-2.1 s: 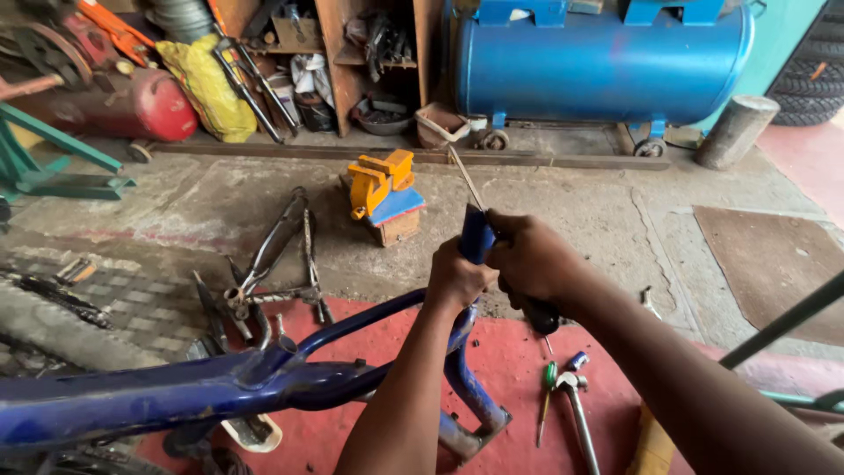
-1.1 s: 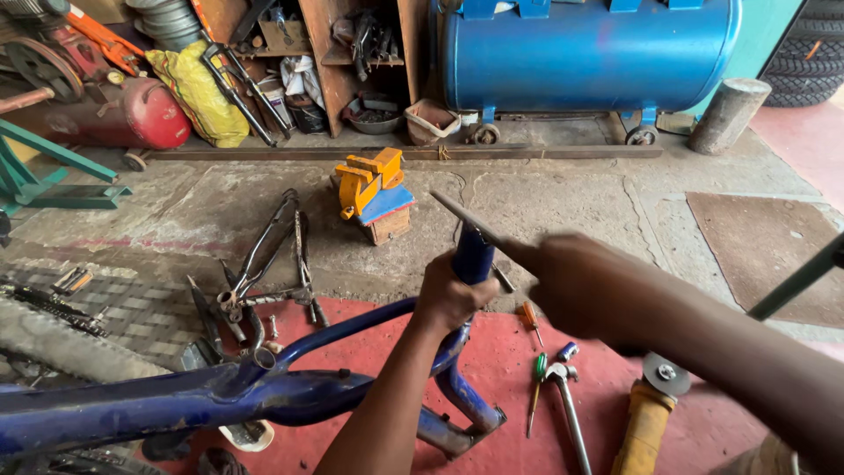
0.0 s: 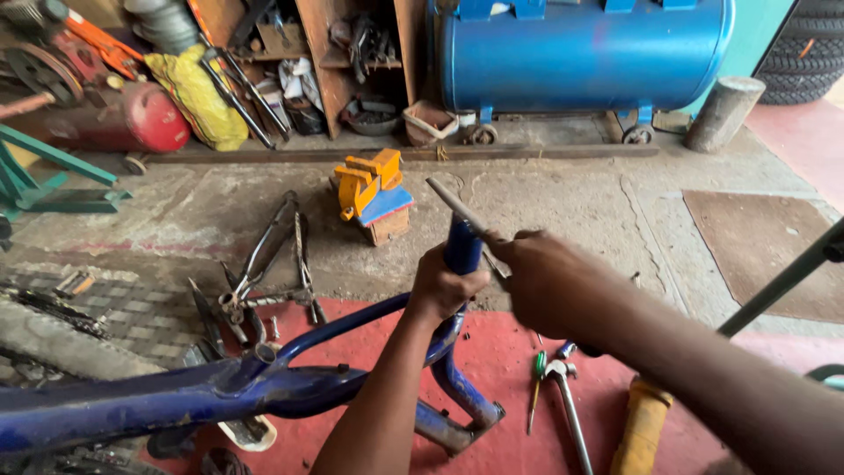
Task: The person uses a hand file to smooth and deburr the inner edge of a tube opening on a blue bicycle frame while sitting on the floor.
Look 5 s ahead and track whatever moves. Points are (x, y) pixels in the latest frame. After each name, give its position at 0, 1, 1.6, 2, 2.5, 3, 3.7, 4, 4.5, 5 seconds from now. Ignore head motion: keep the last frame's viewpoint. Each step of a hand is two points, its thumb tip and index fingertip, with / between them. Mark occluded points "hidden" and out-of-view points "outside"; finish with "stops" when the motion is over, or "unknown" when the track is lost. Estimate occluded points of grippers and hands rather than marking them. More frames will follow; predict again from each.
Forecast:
hand file with black and yellow handle: (514, 261) (455, 263) (464, 237) (464, 264) (466, 260) (487, 245) (551, 279) (521, 257) (584, 339) (586, 309)
blue bicycle frame: (285, 389) (277, 388) (281, 389) (284, 389) (282, 390) (284, 391) (281, 391) (282, 394) (283, 414) (298, 410)
left hand: (484, 273)/(476, 269) (465, 261)/(462, 257) (469, 261)/(464, 261) (474, 265)/(467, 261) (473, 268)/(464, 263) (482, 267)/(467, 266) (477, 272)/(470, 269) (489, 286)/(472, 279) (515, 299)/(487, 291) (521, 299)/(501, 298)
right hand: (531, 284)/(495, 245) (444, 305)/(460, 251) (452, 282)/(465, 230) (457, 318)/(472, 259) (457, 281)/(468, 235) (493, 270)/(488, 221) (540, 301)/(502, 246) (516, 274)/(501, 239) (588, 342)/(556, 306) (584, 323)/(541, 282)

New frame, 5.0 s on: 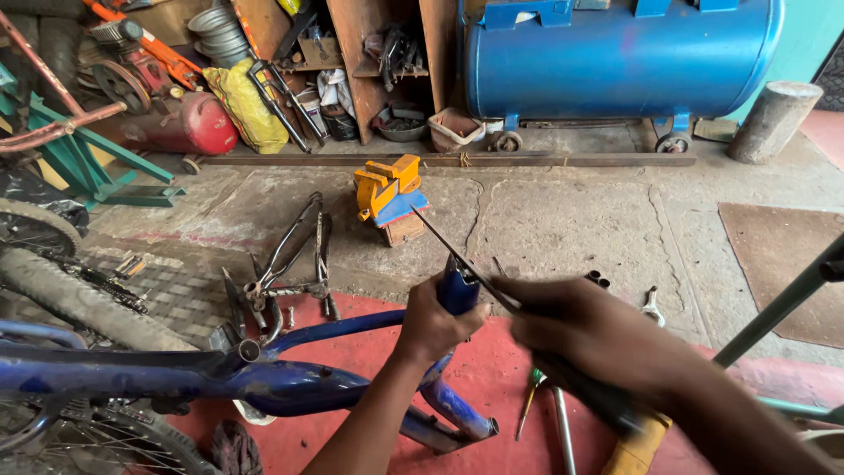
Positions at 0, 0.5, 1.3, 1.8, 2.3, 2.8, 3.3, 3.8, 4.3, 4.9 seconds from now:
hand file with black and yellow handle: (520, 317) (512, 316) (528, 339) (479, 294) (504, 330) (478, 313) (471, 292) (502, 336) (475, 291) (557, 281)
left hand: (486, 305)/(469, 302) (476, 299)/(463, 296) (472, 291)/(459, 291) (474, 293)/(463, 289) (468, 290)/(456, 290) (468, 290)/(458, 284) (468, 286)/(459, 282) (472, 292)/(461, 288) (473, 294)/(467, 289) (473, 291)/(458, 288)
right hand: (510, 329)/(485, 289) (507, 331)/(486, 295) (503, 339)/(481, 294) (476, 312)/(462, 277) (489, 333)/(468, 289) (471, 325)/(456, 284) (463, 303)/(455, 266) (481, 334)/(469, 289) (470, 306)/(460, 265) (537, 297)/(536, 246)

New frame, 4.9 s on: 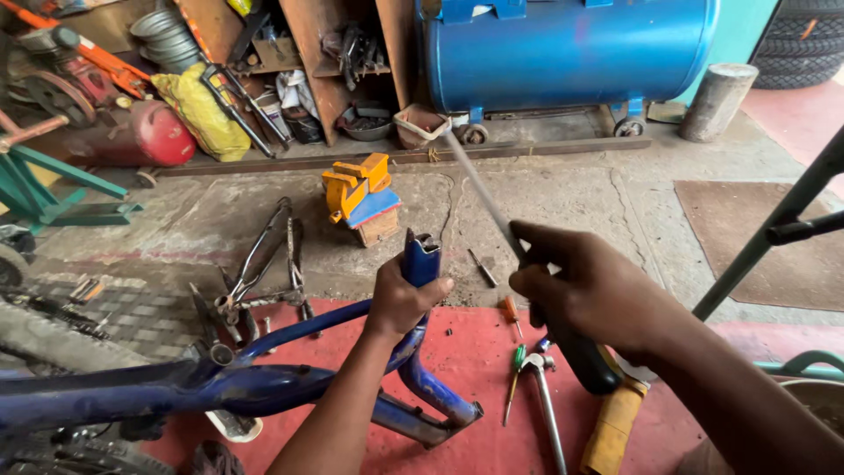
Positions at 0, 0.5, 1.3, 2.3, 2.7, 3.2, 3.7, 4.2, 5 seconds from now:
hand file with black and yellow handle: (526, 261) (453, 274) (456, 260) (437, 268) (444, 263) (478, 294) (529, 255) (492, 319) (444, 301)
blue bicycle frame: (244, 388) (243, 391) (236, 392) (233, 387) (234, 389) (234, 387) (229, 386) stops
left hand: (447, 281)/(432, 280) (449, 283)/(435, 277) (444, 287)/(433, 282) (437, 275)/(424, 273) (433, 273)/(422, 267) (438, 277)/(427, 273) (438, 274)/(425, 263) (415, 230)/(408, 229) (381, 223)/(402, 257)
right hand: (509, 278)/(504, 230) (449, 287)/(424, 254) (449, 283)/(427, 262) (429, 286)/(419, 262) (438, 280)/(423, 259) (466, 309)/(436, 265) (505, 272)/(514, 248) (478, 327)/(479, 277) (433, 304)/(436, 252)

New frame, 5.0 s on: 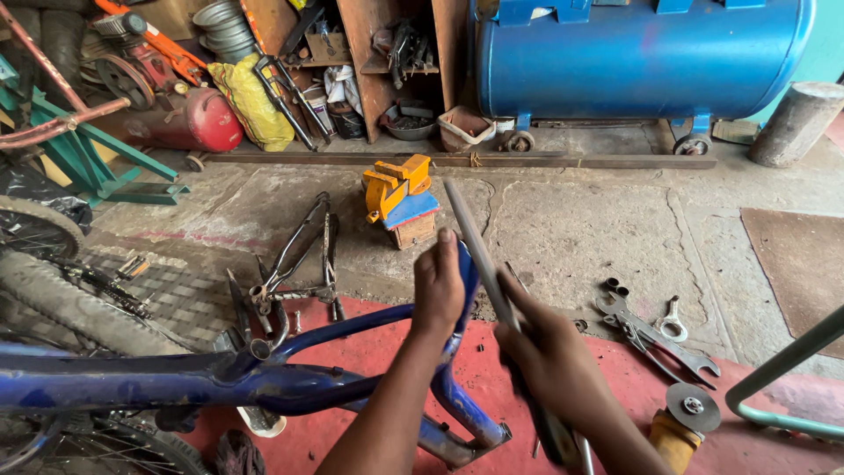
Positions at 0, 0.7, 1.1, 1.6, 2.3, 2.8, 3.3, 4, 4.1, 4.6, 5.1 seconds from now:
hand file with black and yellow handle: (508, 321) (551, 248) (635, 335) (618, 372) (560, 203) (537, 256) (537, 258) (547, 242) (548, 242) (549, 231) (548, 231)
blue bicycle frame: (281, 384) (291, 386) (317, 377) (360, 333) (296, 382) (284, 394) (279, 389) (279, 390) (280, 389) (289, 386) (297, 385)
short blue metal tube piece: (583, 370) (583, 370) (583, 370) (569, 317) (534, 191) (502, 254) (484, 260) (485, 263) (487, 263) (500, 249) (510, 244)
left hand: (444, 232)/(461, 267) (487, 237)/(486, 253) (509, 235)/(499, 244) (489, 232)/(477, 239) (520, 259)/(493, 255) (505, 276)/(478, 217) (496, 272)/(472, 228) (495, 271)/(478, 230) (493, 270)/(480, 233) (486, 266)/(473, 212) (490, 252)/(471, 213)
right hand: (497, 323)/(500, 267) (536, 269)/(540, 245) (611, 318)/(615, 329) (589, 382)/(614, 378) (539, 186)/(530, 189) (507, 236)/(495, 225) (498, 251)/(498, 232) (512, 245)/(498, 239) (513, 246)/(498, 238) (514, 237)/(499, 228) (516, 234)/(500, 222)

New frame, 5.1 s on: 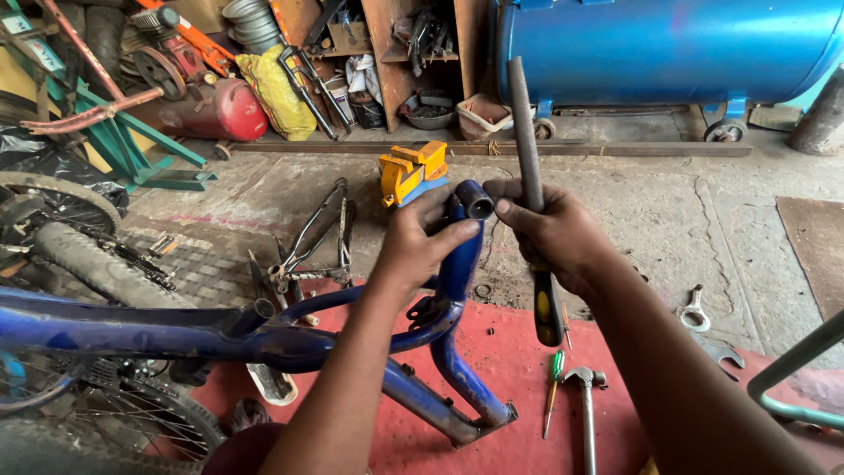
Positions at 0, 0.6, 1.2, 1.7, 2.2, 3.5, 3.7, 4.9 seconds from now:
right hand: (499, 204)/(486, 194) (490, 207)/(478, 201) (489, 199)/(482, 192) (479, 216)/(477, 189) stops

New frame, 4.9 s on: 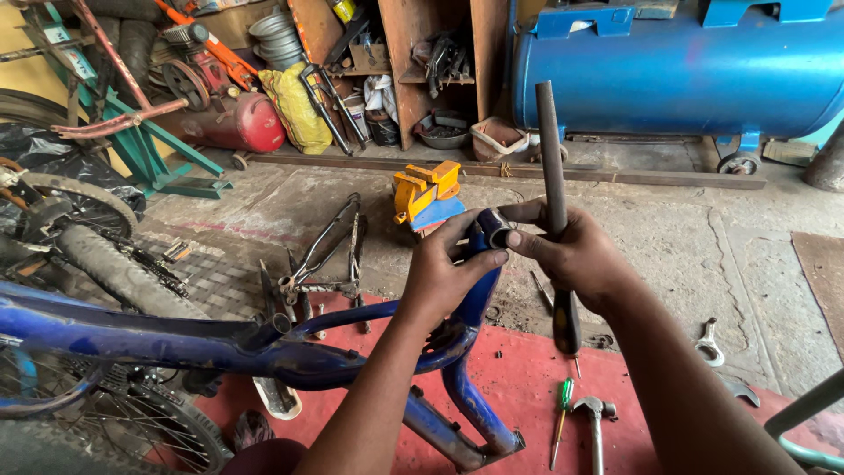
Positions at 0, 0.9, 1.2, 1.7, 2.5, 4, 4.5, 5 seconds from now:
hand file with black and yellow handle: (557, 219) (555, 232) (560, 227) (561, 229) (560, 230) (531, 237) (582, 266) (574, 372)
short blue metal tube piece: (494, 228) (498, 227) (496, 225) (498, 226) (496, 228) (487, 228) (539, 250) (528, 391)
left hand: (505, 257)/(486, 213) (487, 244)/(486, 213) (498, 247)/(482, 207) (504, 247)/(486, 200) (506, 256)/(485, 211) (493, 246)/(480, 215) (502, 251)/(489, 227) (510, 258)/(487, 242)
right hand: (507, 240)/(502, 222) (510, 243)/(506, 223) (516, 233)/(510, 229) (515, 241)/(506, 225) (513, 243)/(502, 225) (503, 236)/(502, 233) (555, 262)/(547, 266) (559, 354)/(560, 364)

